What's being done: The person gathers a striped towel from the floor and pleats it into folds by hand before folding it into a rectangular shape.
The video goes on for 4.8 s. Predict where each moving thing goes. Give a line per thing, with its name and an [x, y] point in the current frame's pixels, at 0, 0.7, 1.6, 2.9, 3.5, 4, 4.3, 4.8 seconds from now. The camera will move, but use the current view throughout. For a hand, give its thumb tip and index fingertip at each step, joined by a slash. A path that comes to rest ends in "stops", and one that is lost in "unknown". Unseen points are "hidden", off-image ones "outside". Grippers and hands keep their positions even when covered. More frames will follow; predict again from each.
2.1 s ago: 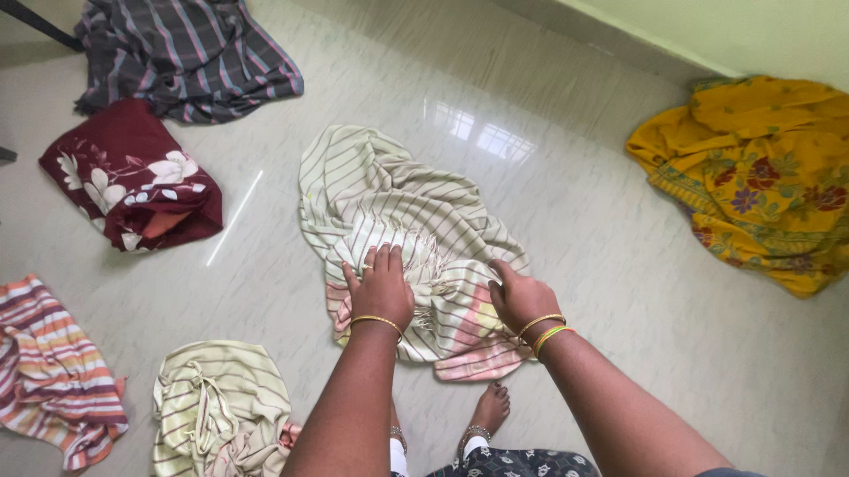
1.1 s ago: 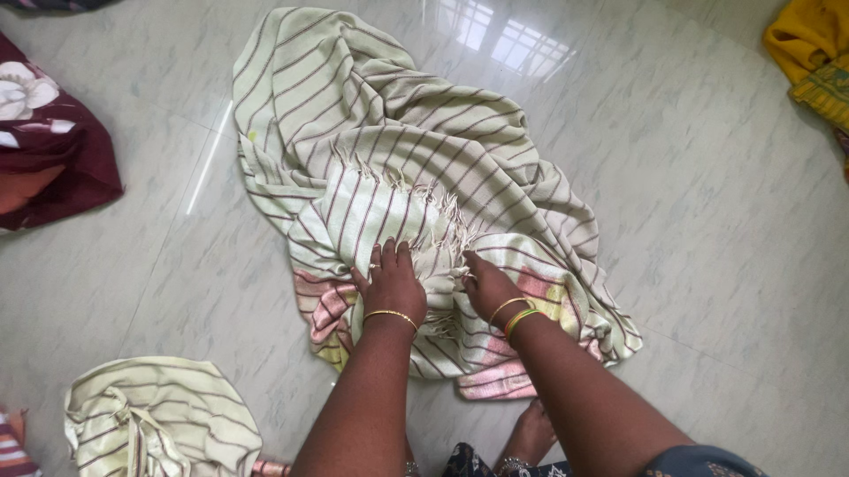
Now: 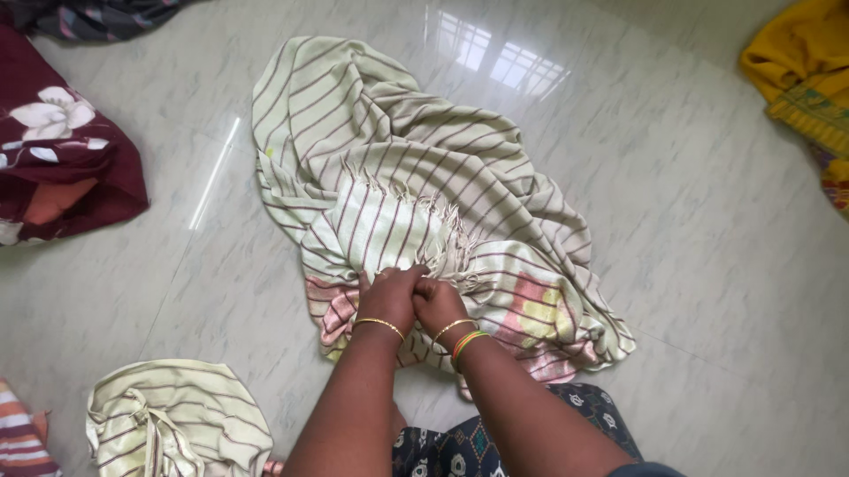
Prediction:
cream striped towel with pink band and fringe: [424, 219] [414, 281] [509, 472] outside outside outside outside outside
left hand: [412, 288]/[427, 274] [432, 344]/[427, 324] [530, 415]/[489, 320] unknown
right hand: [414, 298]/[405, 293] [442, 306]/[427, 304] [691, 436]/[818, 318] unknown

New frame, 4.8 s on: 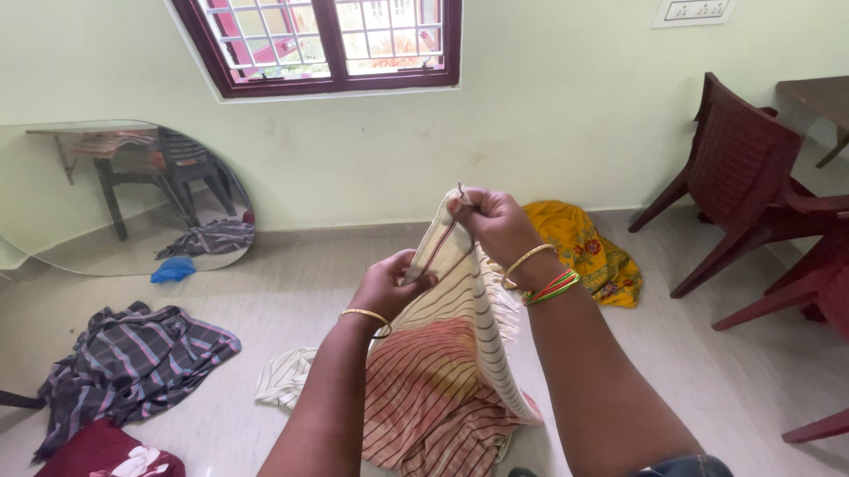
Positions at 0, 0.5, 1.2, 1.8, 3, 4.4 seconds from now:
cream striped towel with pink band and fringe: [431, 358] [441, 346] [435, 359] [432, 358] [437, 331] [402, 364]
left hand: [439, 277]/[433, 262] [415, 269]/[416, 266] [431, 269]/[428, 269] [378, 243]/[379, 249] [375, 304]/[372, 301] [364, 242]/[366, 243]
right hand: [451, 204]/[446, 216] [504, 185]/[494, 191] [450, 224]/[448, 227] [435, 251]/[426, 253] [486, 153]/[477, 158] [419, 209]/[412, 220]

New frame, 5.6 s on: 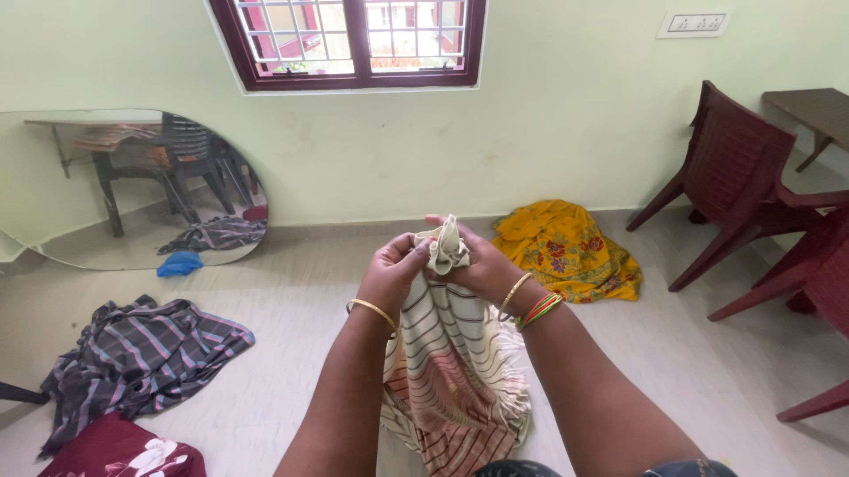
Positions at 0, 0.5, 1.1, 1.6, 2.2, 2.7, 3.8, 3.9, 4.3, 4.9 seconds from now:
cream striped towel with pink band and fringe: [451, 364] [446, 355] [435, 353] [442, 348] [456, 355] [453, 342] [496, 341] [504, 339] [526, 350] [504, 343]
left hand: [429, 244]/[437, 240] [402, 253]/[399, 259] [398, 256]/[400, 259] [366, 243]/[367, 247] [416, 242]/[407, 238] [381, 246]/[383, 254] [452, 239]/[446, 247] [451, 227]/[444, 234] [479, 244]/[473, 239] [448, 263]/[451, 275]
right hand: [432, 269]/[423, 231] [433, 254]/[429, 243] [414, 244]/[414, 234] [436, 241]/[436, 231] [430, 254]/[431, 243] [446, 238]/[443, 225] [522, 223]/[516, 215] [529, 228]/[523, 216] [503, 257]/[482, 239] [497, 216]/[488, 204]

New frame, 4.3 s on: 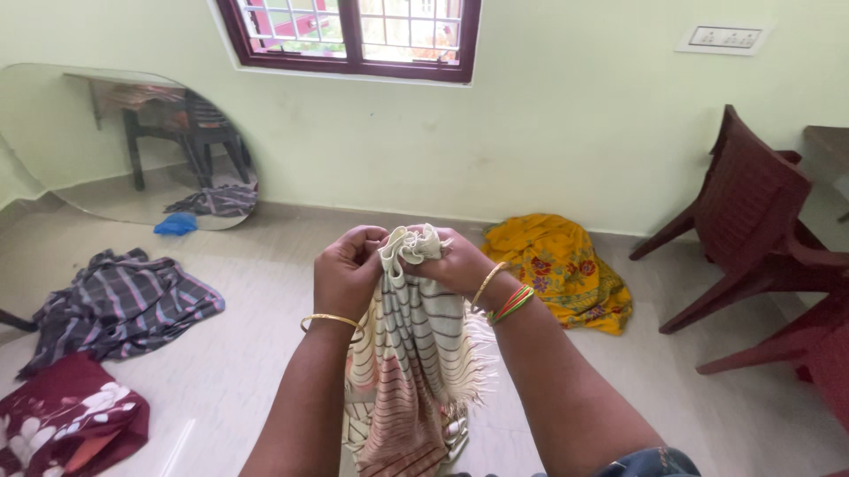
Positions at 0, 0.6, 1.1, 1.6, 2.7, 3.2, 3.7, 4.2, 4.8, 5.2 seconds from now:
cream striped towel with pink band and fringe: [411, 358] [398, 347] [372, 340] [370, 345] [370, 347] [405, 330] [369, 340] [385, 337] [387, 338] [369, 345]
left hand: [389, 246]/[387, 239] [366, 260]/[373, 272] [354, 207]/[357, 205] [366, 225]/[376, 229] [376, 215]/[359, 209] [375, 264]/[371, 266] [378, 218]/[382, 207] [381, 237]/[379, 223] [373, 215]/[377, 216] [373, 211]/[354, 203]
right hand: [401, 262]/[389, 241] [400, 220]/[396, 207] [377, 226]/[374, 208] [376, 241]/[374, 225] [380, 244]/[378, 225] [456, 197]/[460, 185] [384, 225]/[384, 196] [412, 216]/[414, 203] [406, 223]/[410, 202] [384, 238]/[384, 223]

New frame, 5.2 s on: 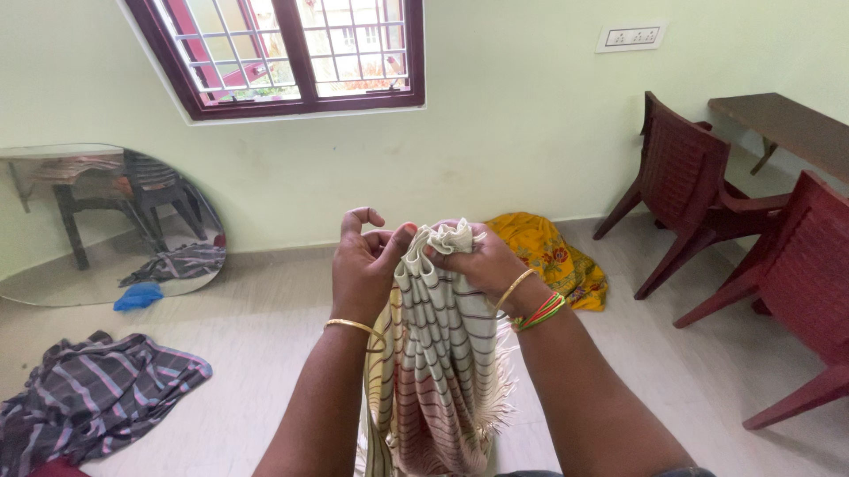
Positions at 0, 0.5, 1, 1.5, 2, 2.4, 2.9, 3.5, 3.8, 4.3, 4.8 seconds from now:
cream striped towel with pink band and fringe: [432, 358] [461, 330] [435, 348] [456, 340] [449, 337] [435, 346] [456, 331] [446, 346] [439, 346] stops
left hand: [408, 228]/[383, 225] [396, 269]/[397, 276] [411, 223]/[413, 222] [427, 267]/[420, 263] [387, 234]/[389, 232] [414, 232]/[380, 222] [374, 246]/[369, 249] [420, 237]/[420, 229] [416, 232]/[409, 221] [388, 241]/[395, 238] [386, 258]/[383, 257]
right hand: [428, 251]/[420, 239] [507, 187]/[508, 183] [433, 240]/[424, 210] [473, 206]/[470, 202] [485, 210]/[475, 199] [436, 244]/[427, 236] [511, 194]/[506, 196] [443, 227]/[430, 223] [439, 222]/[436, 224] [432, 227]/[430, 230] [431, 232]/[428, 236]

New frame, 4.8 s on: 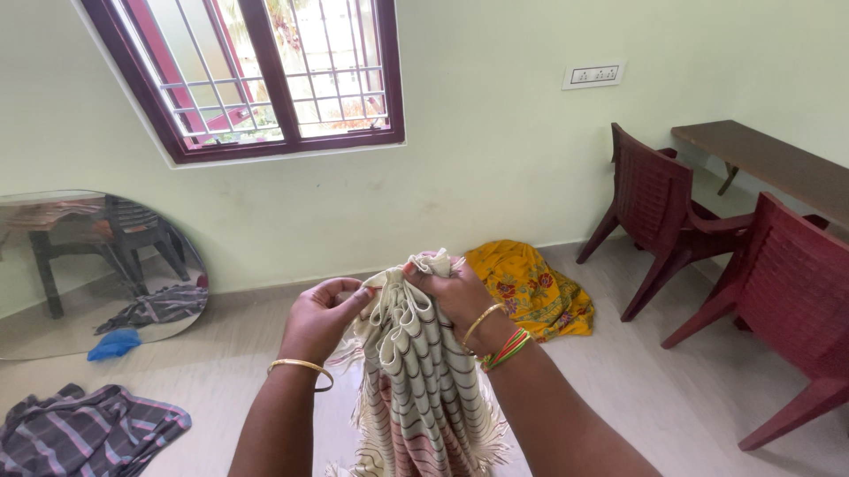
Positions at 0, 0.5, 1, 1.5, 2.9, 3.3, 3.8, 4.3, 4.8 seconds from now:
cream striped towel with pink band and fringe: [419, 378] [401, 394] [410, 389] [409, 393] [433, 389] [418, 413] [410, 468] outside outside
left hand: [367, 292]/[364, 291] [348, 281]/[352, 274] [372, 290]/[379, 291] [380, 293]/[375, 289] [397, 304]/[397, 302] [379, 316]/[383, 318] [375, 367]/[383, 362] [371, 381]/[377, 366] [326, 343]/[331, 337]
right hand: [409, 264]/[406, 269] [371, 313]/[361, 286] [401, 306]/[382, 302] [398, 296]/[394, 294] [409, 308]/[405, 298] [385, 319]/[382, 312] [381, 351]/[383, 345] [367, 364]/[359, 350] [355, 395]/[357, 404]

